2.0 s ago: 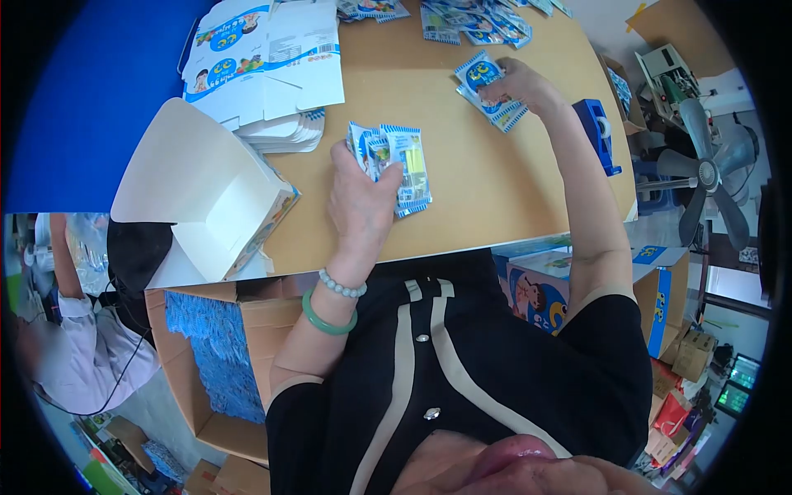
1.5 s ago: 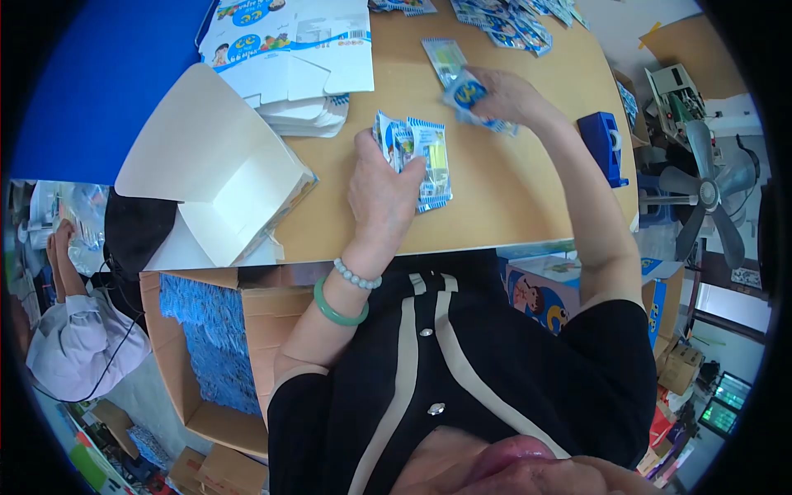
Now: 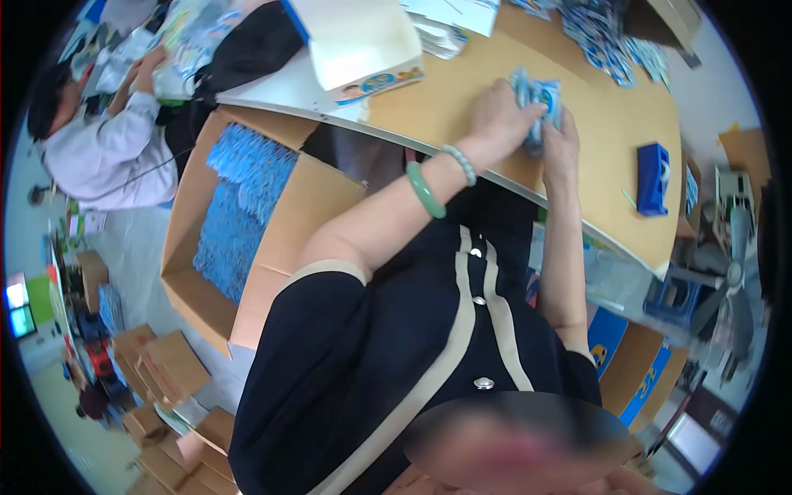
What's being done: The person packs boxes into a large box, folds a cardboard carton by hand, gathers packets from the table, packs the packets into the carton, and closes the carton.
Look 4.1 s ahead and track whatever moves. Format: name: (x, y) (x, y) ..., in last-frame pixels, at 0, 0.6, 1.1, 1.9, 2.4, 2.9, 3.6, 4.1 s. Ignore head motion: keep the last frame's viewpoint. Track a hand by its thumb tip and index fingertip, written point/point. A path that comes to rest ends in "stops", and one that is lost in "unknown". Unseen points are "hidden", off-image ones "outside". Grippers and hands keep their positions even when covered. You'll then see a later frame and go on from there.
stack of blue and white packets: (537, 105) (341, 3) (344, 34) (324, 59) (324, 59) (352, 64) (361, 55) (361, 55)
left hand: (540, 112)/(509, 99) outside/(349, 15) (353, 55)/(345, 55) (330, 58)/(330, 58) (349, 85)/(328, 67) (350, 82)/(330, 68) (429, 123)/(432, 105) (440, 88)/(438, 71)
right hand: (544, 120)/(546, 98) (386, 5)/outside (365, 63)/(372, 55) (406, 18)/(403, 13) (396, 48)/(396, 48) (392, 67)/(399, 61) (510, 1)/outside (579, 44)/(589, 35)

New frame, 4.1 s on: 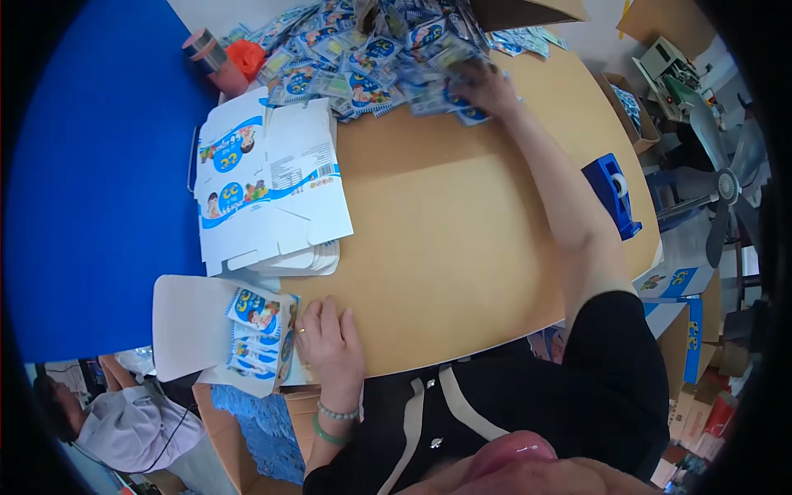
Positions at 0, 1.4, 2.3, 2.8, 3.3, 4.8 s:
stack of blue and white packets: hidden (401, 273) (421, 346) (403, 321) (386, 331) (365, 322)
blue and white packet: hidden (380, 220) (372, 192) (411, 319) (388, 326) hidden
blue and white packet: hidden hidden (490, 348) (490, 348) (468, 336) hidden
left hand: (345, 315)/(331, 302) (371, 320)/(361, 312) (426, 363)/(424, 343) (389, 325)/(399, 316) (382, 321)/(384, 311) (368, 301)/(365, 297)
right hand: (449, 95)/(452, 69) (450, 207)/(445, 166) (400, 194)/(397, 186) (417, 306)/(412, 296) (485, 298)/(484, 286) (402, 353)/(379, 327)

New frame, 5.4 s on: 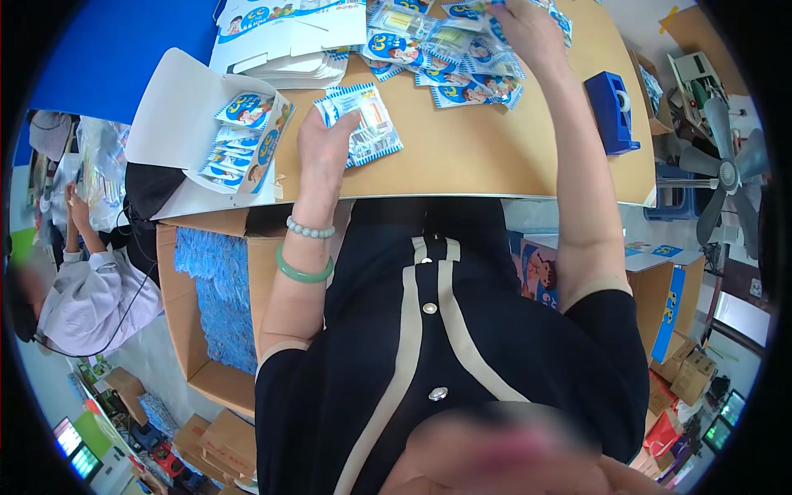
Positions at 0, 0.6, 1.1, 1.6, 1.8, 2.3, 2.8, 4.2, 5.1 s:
stack of blue and white packets: (361, 124) (361, 124) (362, 121) (355, 118) (341, 110) (357, 117) (359, 119) (353, 128) (325, 136)
blue and white packet: (497, 25) (462, 9) (464, 9) (381, 88) (351, 105) (365, 116) (366, 117) hidden hidden
blue and white packet: hidden hidden hidden hidden hidden hidden hidden (428, 81) (345, 121)
left hand: (356, 110)/(352, 104) (353, 114)/(347, 109) (351, 112)/(344, 108) (351, 108)/(331, 108) (360, 112)/(332, 110) (363, 113)/(332, 112) (364, 114)/(335, 114) (357, 123)/(326, 122) (342, 134)/(311, 136)
right hand: (475, 44)/(470, 39) (476, 11)/(472, 2) (473, 18)/(473, 1) (401, 98)/(408, 89) (364, 139)/(373, 125) (405, 28)/(410, 19) (419, 23)/(428, 12) (441, 92)/(435, 77) (361, 148)/(362, 135)

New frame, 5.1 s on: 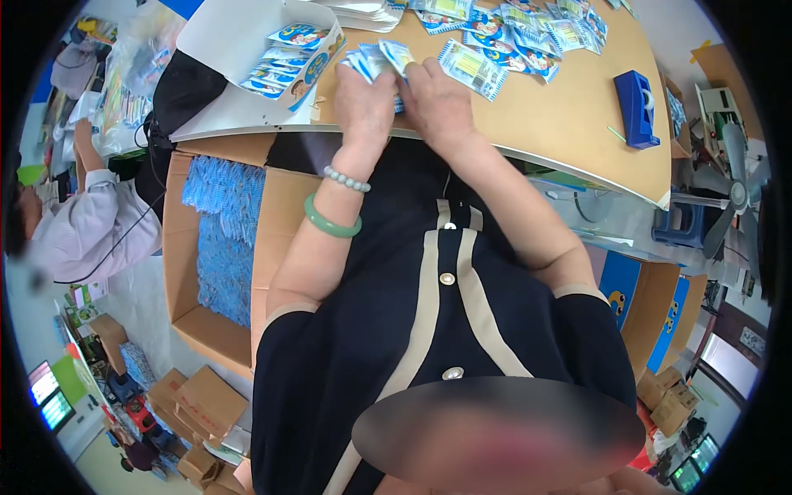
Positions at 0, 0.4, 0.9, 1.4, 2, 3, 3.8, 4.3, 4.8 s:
stack of blue and white packets: (375, 68) (391, 74) (398, 74) (398, 73) (395, 56) (418, 72) stops
blue and white packet: (397, 57) (401, 74) hidden hidden hidden hidden hidden hidden hidden
small bunch of blue and white packets: hidden hidden hidden hidden hidden outside outside (576, 35) (581, 60)
left hand: (392, 68)/(359, 68) (397, 65)/(359, 57) (400, 65)/(365, 59) (399, 68)/(363, 62) (417, 57)/(379, 55) (417, 69)/(387, 64) stops
right hand: (408, 85)/(411, 73) (443, 88)/(446, 72) (529, 16)/(535, 23) (538, 25)/(537, 25) (418, 78)/(428, 71) outside outside (601, 46)/(593, 25) (589, 73)/(584, 56)

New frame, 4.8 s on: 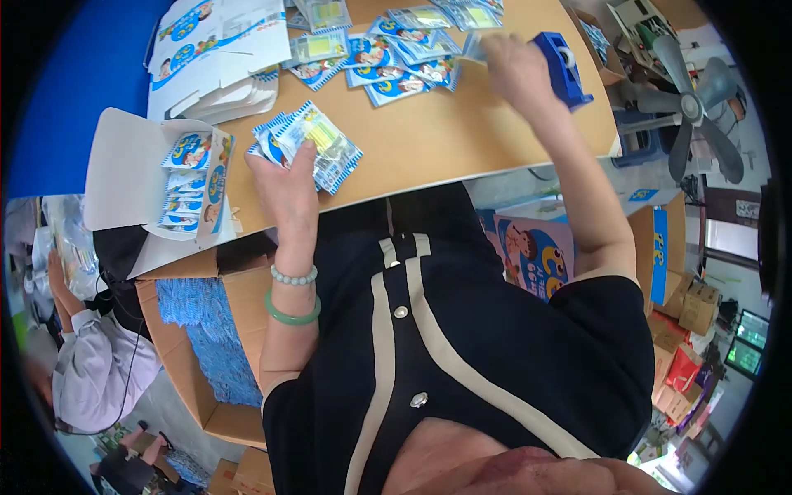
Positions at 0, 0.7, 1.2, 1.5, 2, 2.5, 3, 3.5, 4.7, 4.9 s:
stack of blue and white packets: (312, 146) (312, 146) (311, 146) (311, 146) (312, 144) (310, 145) (308, 145) (305, 143) (136, 192) (161, 163)
small bunch of blue and white packets: (480, 48) (503, 106) (430, 17) (436, 36) (459, 103) (408, 27) (395, 76) (335, 127) hidden hidden
left hand: (307, 144)/(278, 144) (307, 139)/(279, 141) (307, 143)/(279, 143) (308, 141)/(279, 144) (306, 140)/(277, 143) (309, 142)/(277, 146) (308, 143)/(275, 153) (311, 140)/(274, 146) (146, 189)/(141, 186) (173, 160)/(170, 166)
right hand: (493, 58)/(482, 42) (500, 103)/(497, 75) (429, 25)/(412, 4) (473, 34)/(460, 15) (469, 105)/(457, 78) (423, 43)/(412, 30) (376, 79)/(374, 43) (333, 127)/(353, 94) (163, 195)/(149, 161) (181, 167)/(177, 151)

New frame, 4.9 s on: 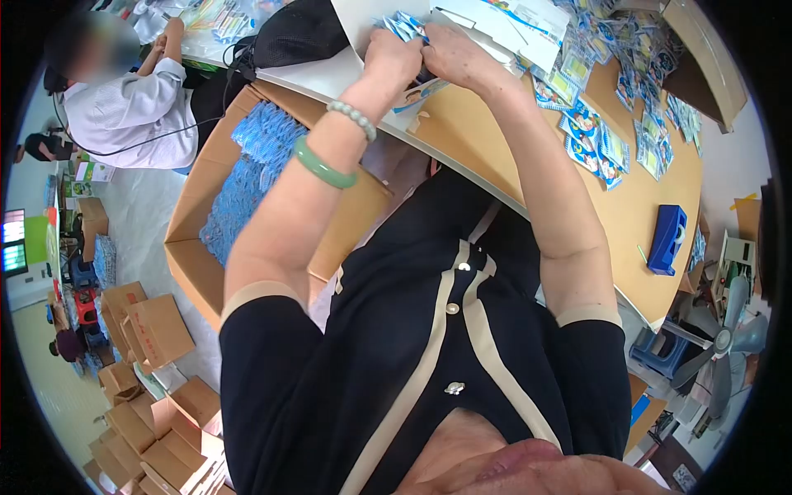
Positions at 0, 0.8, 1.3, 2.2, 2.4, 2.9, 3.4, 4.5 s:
white and blue lidded carton: (406, 59) (408, 58) (412, 56) (547, 155) (536, 141) (537, 131) (532, 123) (530, 123)
stack of blue and white packets: (406, 31) (415, 44) (417, 41) (563, 159) (555, 145) (550, 136) (539, 124) (535, 125)
left hand: (416, 39)/(401, 40) (386, 39)/(379, 39) (381, 44)/(375, 30) (543, 147)/(547, 119) (562, 175)/(586, 155) (562, 186)/(575, 179) (565, 169)/(568, 155) (553, 157)/(555, 139)
right hand: (424, 49)/(424, 38) (448, 54)/(450, 48) (462, 61)/(463, 51) (580, 194)/(587, 181) (569, 187)/(581, 180) (570, 192)/(578, 178) (572, 157)/(577, 143) (563, 125)/(561, 108)

